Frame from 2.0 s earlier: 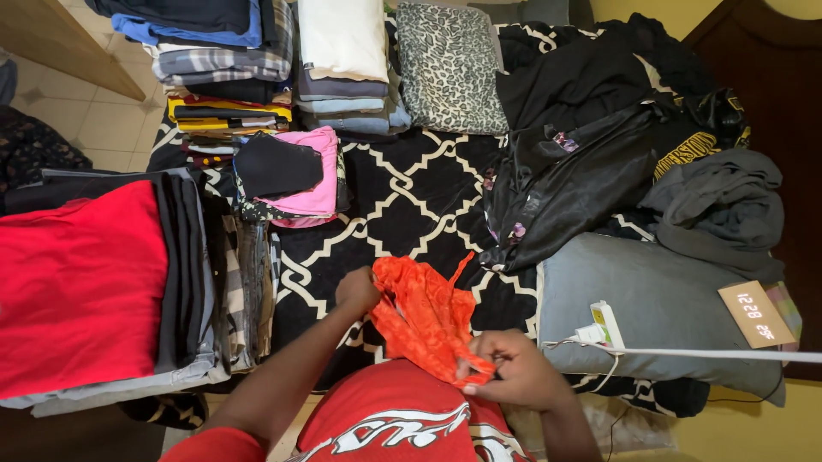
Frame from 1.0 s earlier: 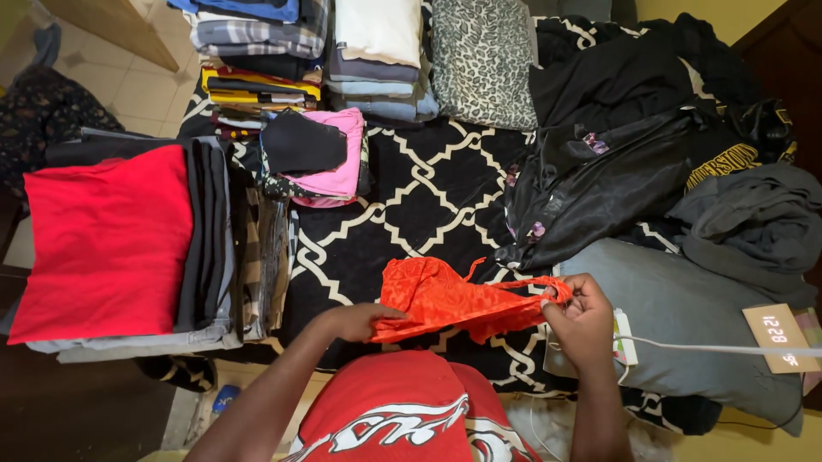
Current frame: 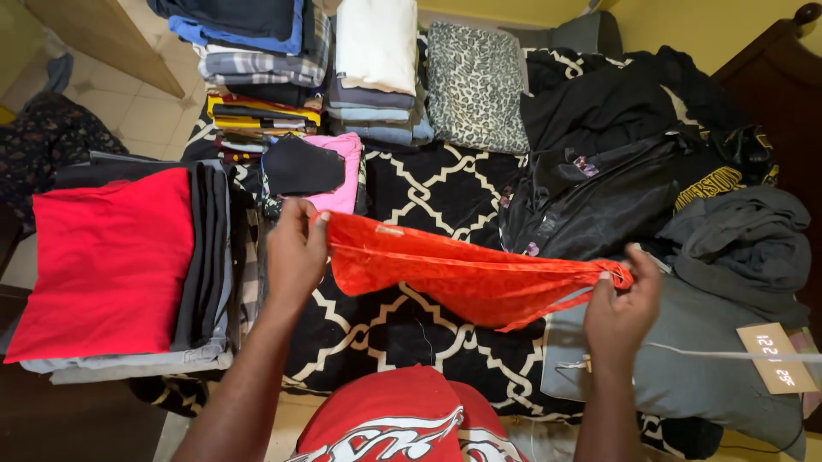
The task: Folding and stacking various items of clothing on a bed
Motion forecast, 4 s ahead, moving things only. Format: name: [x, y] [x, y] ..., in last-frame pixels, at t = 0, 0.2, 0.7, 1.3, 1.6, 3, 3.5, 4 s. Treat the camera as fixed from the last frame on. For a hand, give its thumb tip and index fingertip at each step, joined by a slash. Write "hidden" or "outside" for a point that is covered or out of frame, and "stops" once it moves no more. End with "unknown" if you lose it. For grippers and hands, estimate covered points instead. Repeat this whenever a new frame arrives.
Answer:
orange patterned cloth with ties: [456, 275] [420, 250] [388, 266] [382, 281] [416, 283] [429, 275] [439, 276] [433, 283]
left hand: [323, 217]/[318, 218] [280, 193]/[275, 188] [250, 207]/[245, 205] [241, 221]/[250, 213] [281, 250]/[294, 252] [295, 251]/[289, 249] [275, 257]/[293, 247] [337, 225]/[341, 221]
right hand: [608, 276]/[635, 249] [587, 270]/[576, 243] [533, 286]/[519, 269] [524, 292]/[516, 296] [570, 266]/[562, 267] [619, 256]/[603, 248] [648, 258]/[640, 245] [568, 246]/[569, 240]

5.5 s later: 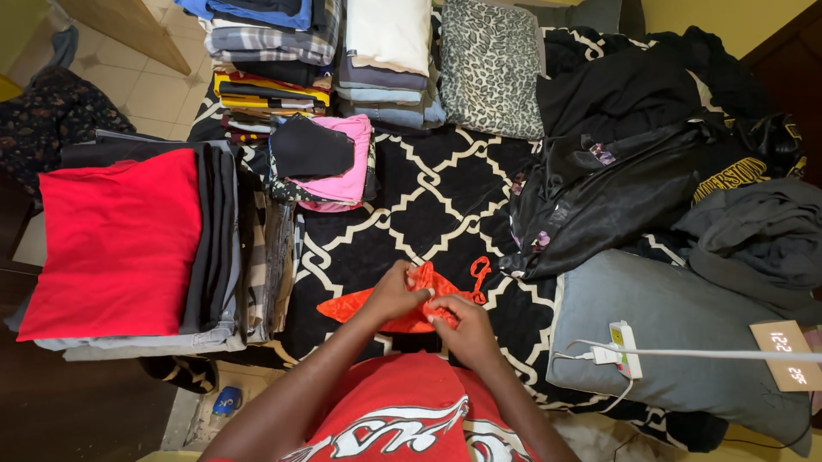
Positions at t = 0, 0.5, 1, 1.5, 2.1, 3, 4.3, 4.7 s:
orange patterned cloth with ties: [417, 308] [417, 315] [414, 321] [450, 267] [468, 178] [423, 266] stops
left hand: [430, 296]/[416, 275] [412, 303]/[413, 273] [404, 299]/[412, 304] [416, 200]/[417, 200] [409, 188]/[416, 178] [369, 326]/[372, 323] [379, 337]/[378, 324] [447, 336]/[440, 328]
right hand: [431, 318]/[426, 306] [429, 333]/[424, 328] [447, 339]/[439, 336] [536, 254]/[537, 235] [531, 222]/[531, 218] [456, 345]/[450, 323] [496, 343]/[494, 328] [468, 283]/[453, 274]

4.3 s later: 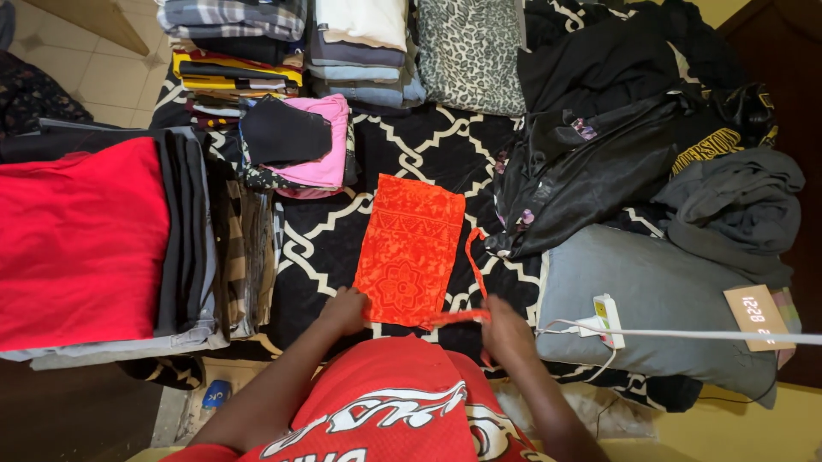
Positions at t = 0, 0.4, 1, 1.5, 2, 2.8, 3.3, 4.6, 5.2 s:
left hand: [367, 323]/[365, 309] [436, 319]/[429, 311] [426, 312]/[416, 318] [408, 305]/[412, 298] [366, 299]/[351, 290] [376, 303]/[366, 293] [369, 300]/[364, 295] [367, 274]/[364, 275] [364, 290]/[359, 288]
right hand: [485, 323]/[482, 308] [455, 265]/[440, 256] [439, 222]/[418, 221] [447, 269]/[446, 253] [439, 310]/[436, 299] [417, 335]/[403, 302] [431, 308]/[417, 302] [444, 286]/[455, 266] [436, 309]/[418, 284]

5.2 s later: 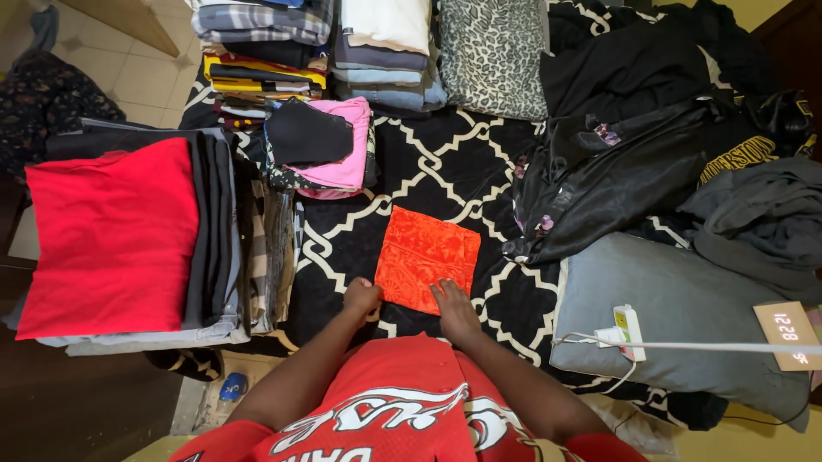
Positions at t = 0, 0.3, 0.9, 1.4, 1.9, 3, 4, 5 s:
orange patterned cloth with ties: [428, 259] [427, 259] [425, 289] [430, 278] [428, 288] [425, 293] [418, 289] [400, 291]
left hand: [378, 291]/[373, 289] [387, 293]/[374, 281] [385, 276]/[391, 275] [397, 271]/[386, 269] [391, 279]/[384, 274] [392, 288]/[389, 286] [385, 286]/[388, 276] [394, 302]/[377, 295]
right hand: [450, 313]/[432, 287] [449, 308]/[435, 295] [459, 297]/[448, 282] [458, 284]/[463, 281] [461, 294]/[464, 290] [445, 296]/[449, 291] [440, 291]/[434, 272] [413, 332]/[389, 328]

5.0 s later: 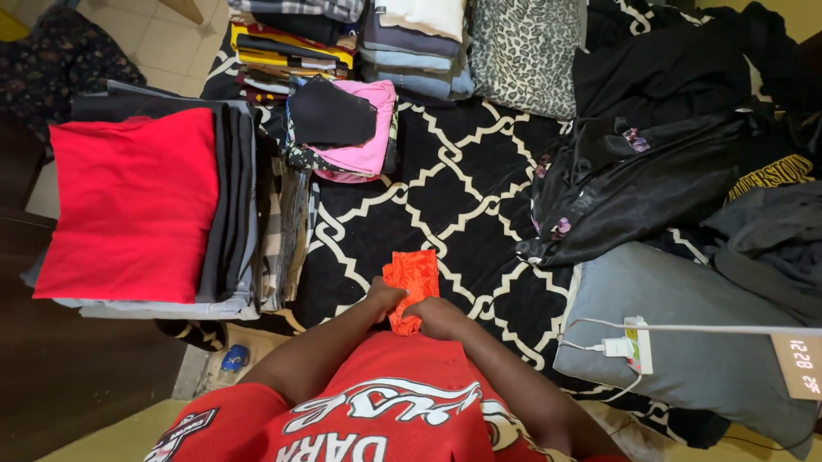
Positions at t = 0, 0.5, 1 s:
right hand: [424, 324]/[400, 318] [426, 274]/[431, 245] [408, 292]/[397, 267]

